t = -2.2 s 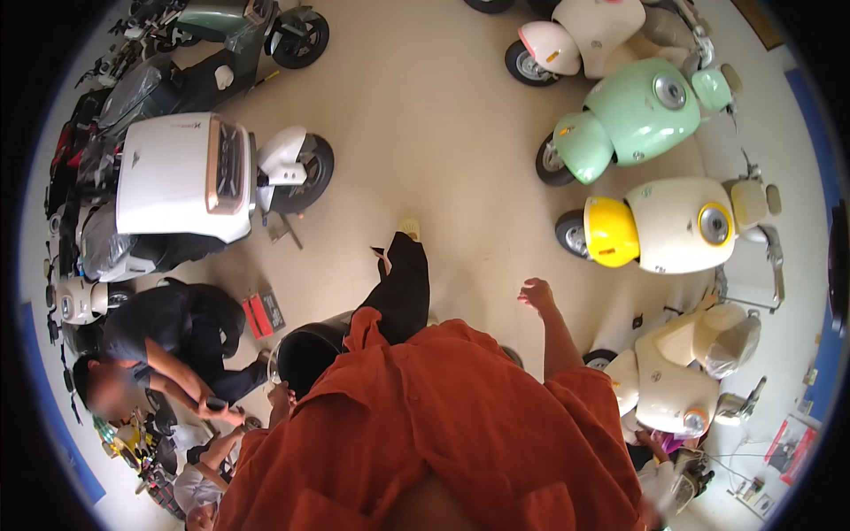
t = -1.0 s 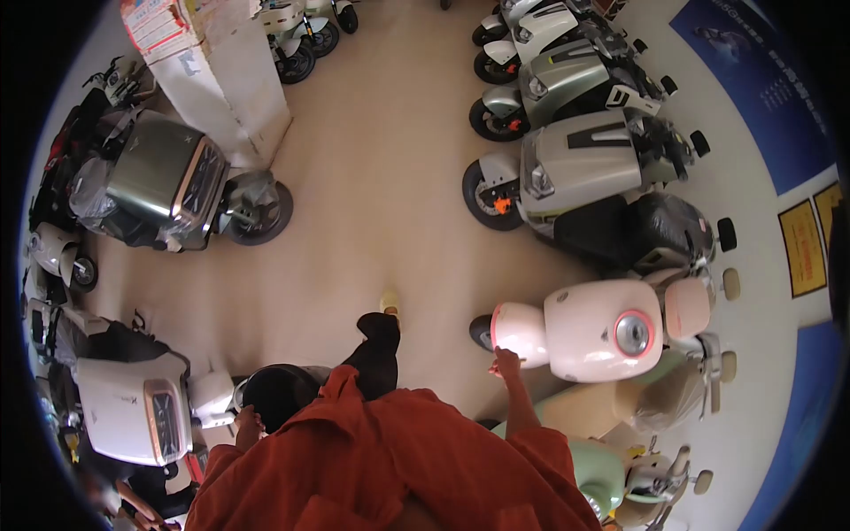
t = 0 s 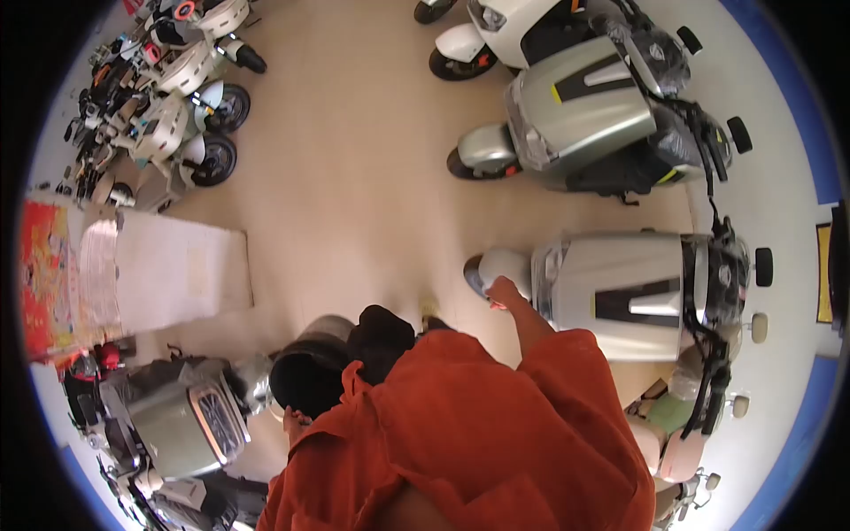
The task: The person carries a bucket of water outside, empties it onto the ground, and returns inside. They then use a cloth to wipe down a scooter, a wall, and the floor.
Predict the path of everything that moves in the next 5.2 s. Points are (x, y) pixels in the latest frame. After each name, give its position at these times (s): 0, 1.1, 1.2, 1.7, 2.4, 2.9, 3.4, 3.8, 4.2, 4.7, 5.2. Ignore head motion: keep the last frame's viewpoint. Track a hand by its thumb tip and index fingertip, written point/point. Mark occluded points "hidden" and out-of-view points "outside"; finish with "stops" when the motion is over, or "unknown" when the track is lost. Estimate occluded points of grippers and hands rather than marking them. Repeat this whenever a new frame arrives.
black bucket with white handle: (311, 372) (273, 111) (277, 87) (298, 28) outside outside outside outside outside outside outside
left hand: (288, 407)/(295, 414) (244, 87)/(245, 91) (248, 59)/(249, 61) outside outside outside outside outside outside outside outside
right hand: (486, 294)/(494, 298) (442, 65)/(445, 68) (442, 31)/(443, 33) (416, 11)/(413, 12) outside outside outside outside outside outside outside

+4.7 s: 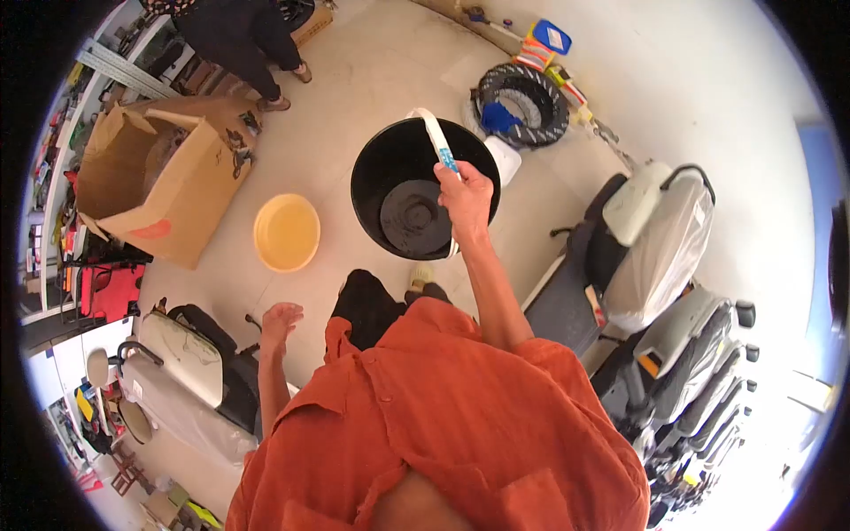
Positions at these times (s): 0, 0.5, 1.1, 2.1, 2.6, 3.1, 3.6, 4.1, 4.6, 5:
black bucket with white handle: (424, 189) (412, 53) outside (433, 2) (438, 8) stops
blue cloth: (499, 118) (499, 118) (499, 118) (499, 118) (499, 118) (506, 119) (486, 70) (420, 35) (376, 63) (351, 103)
left hand: (293, 305)/(297, 305) (328, 38)/(336, 43) outside outside outside outside (402, 3)/(408, 0) outside outside (476, 2)/(472, 10)
right hand: (441, 166)/(438, 173) outside/(413, 4) outside (449, 31)/(444, 36) (487, 82)/(488, 86) (497, 127)/(498, 128) (490, 82)/(488, 85) (417, 45)/(408, 47) (360, 69)/(355, 70) (333, 108)/(335, 110)

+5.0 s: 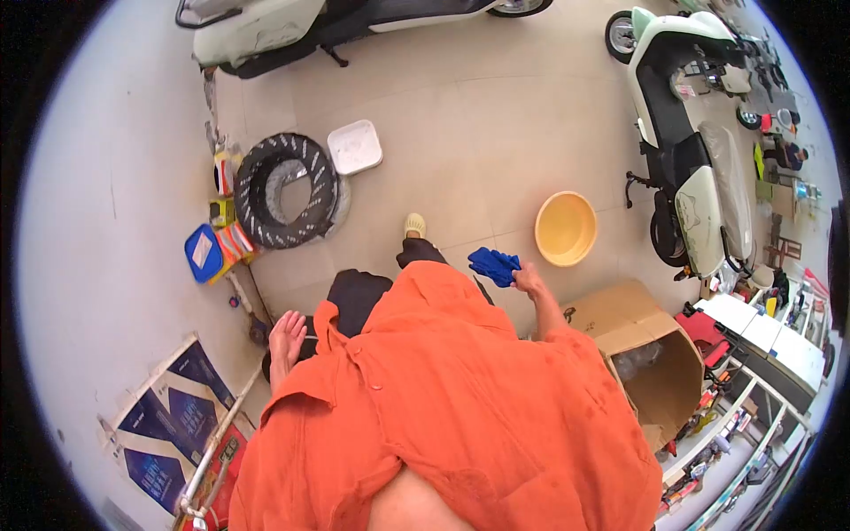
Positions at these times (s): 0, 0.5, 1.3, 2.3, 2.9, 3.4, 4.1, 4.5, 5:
blue cloth: (494, 265) (552, 160) (610, 2) (672, 7) outside outside hidden hidden hidden
left hand: (284, 318)/(291, 312) (316, 200)/(321, 205) outside outside outside outside unknown
right hand: (513, 271)/(510, 271) (576, 159)/(568, 164) (635, 34)/(631, 28) (687, 5)/(682, 8) outside outside outside outside outside

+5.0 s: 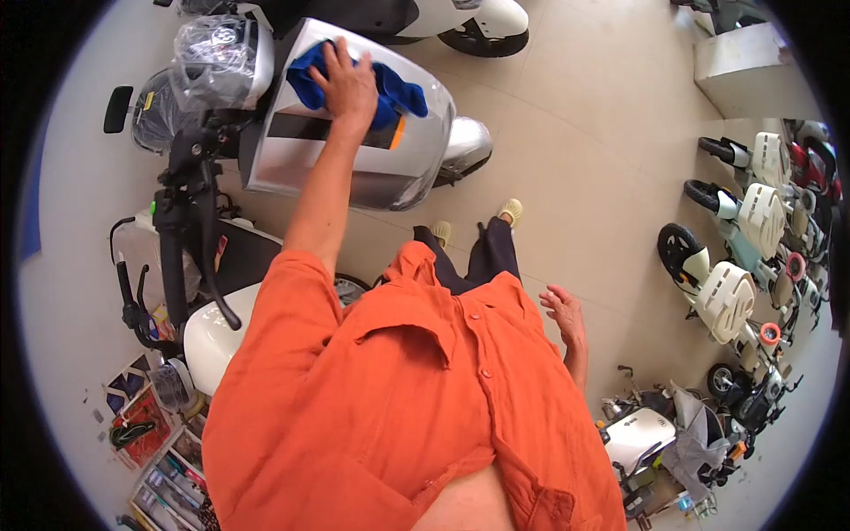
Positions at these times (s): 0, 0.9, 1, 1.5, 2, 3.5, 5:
blue cloth: (356, 86) (367, 47) (372, 60) (421, 102) (355, 6) outside outside
left hand: (369, 71)/(369, 55) (367, 50)/(364, 25) (386, 67)/(384, 42) (418, 93)/(426, 85) outside outside outside
right hand: (554, 294)/(551, 288) (637, 253)/(632, 250) (637, 259)/(632, 254) (640, 258)/(635, 254) (649, 180)/(643, 180) (676, 23)/(672, 28) outside

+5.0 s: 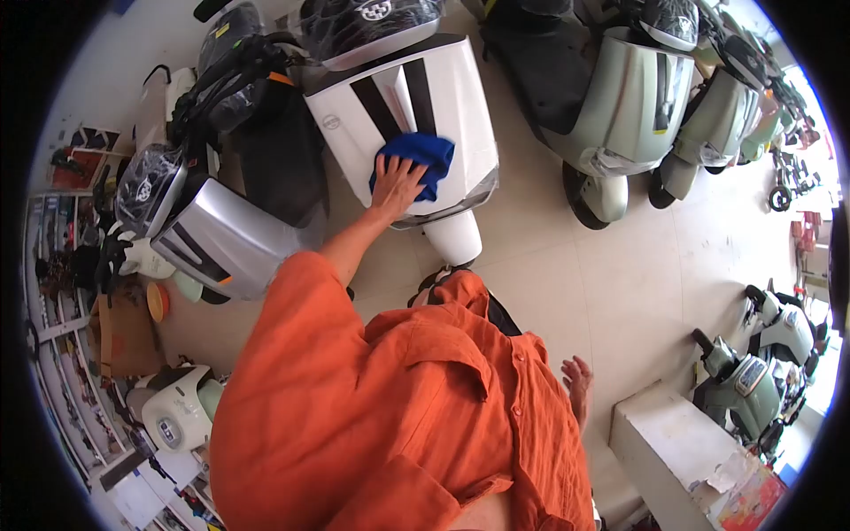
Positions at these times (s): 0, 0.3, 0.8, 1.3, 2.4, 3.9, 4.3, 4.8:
blue cloth: (416, 163) (378, 107) (439, 151) (474, 118) (433, 188) (710, 513) (696, 530) (699, 528)
left hand: (425, 180)/(426, 159) (391, 118)/(380, 102) (449, 160)/(453, 145) (483, 130)/(487, 119) (428, 197)/(429, 183) (715, 513)/(714, 512) (693, 528)/(693, 528) (695, 525)/(696, 523)
right hand: (574, 364)/(573, 358) (544, 385)/(544, 380) (549, 375)/(548, 371) (537, 382)/(536, 378) (560, 419)/(559, 414) (597, 490)/(594, 486) outside/(598, 530) (584, 530)/outside

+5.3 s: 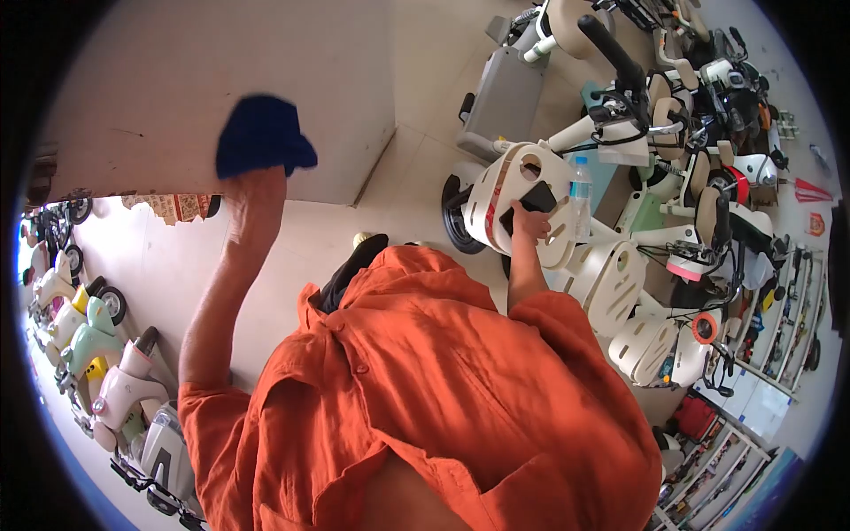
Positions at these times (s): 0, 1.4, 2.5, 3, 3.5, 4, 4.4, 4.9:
blue cloth: (263, 137) (151, 114) (334, 84) (332, 24) (334, 124) (311, 279) (459, 365) (571, 435)
left hand: (270, 137)/(266, 115) (201, 151)/(189, 148) (333, 113)/(329, 111) (326, 64)/(343, 31) (340, 142)/(343, 139) (299, 273)/(310, 267) (451, 367)/(465, 359) (562, 412)/(557, 411)
right hand: (513, 203)/(547, 219) (543, 238)/(542, 246) (546, 245)/(546, 251) (524, 248)/(522, 255) (517, 269)/(510, 276) (487, 292)/(484, 292) (456, 359)/(468, 327) (586, 438)/(576, 427)

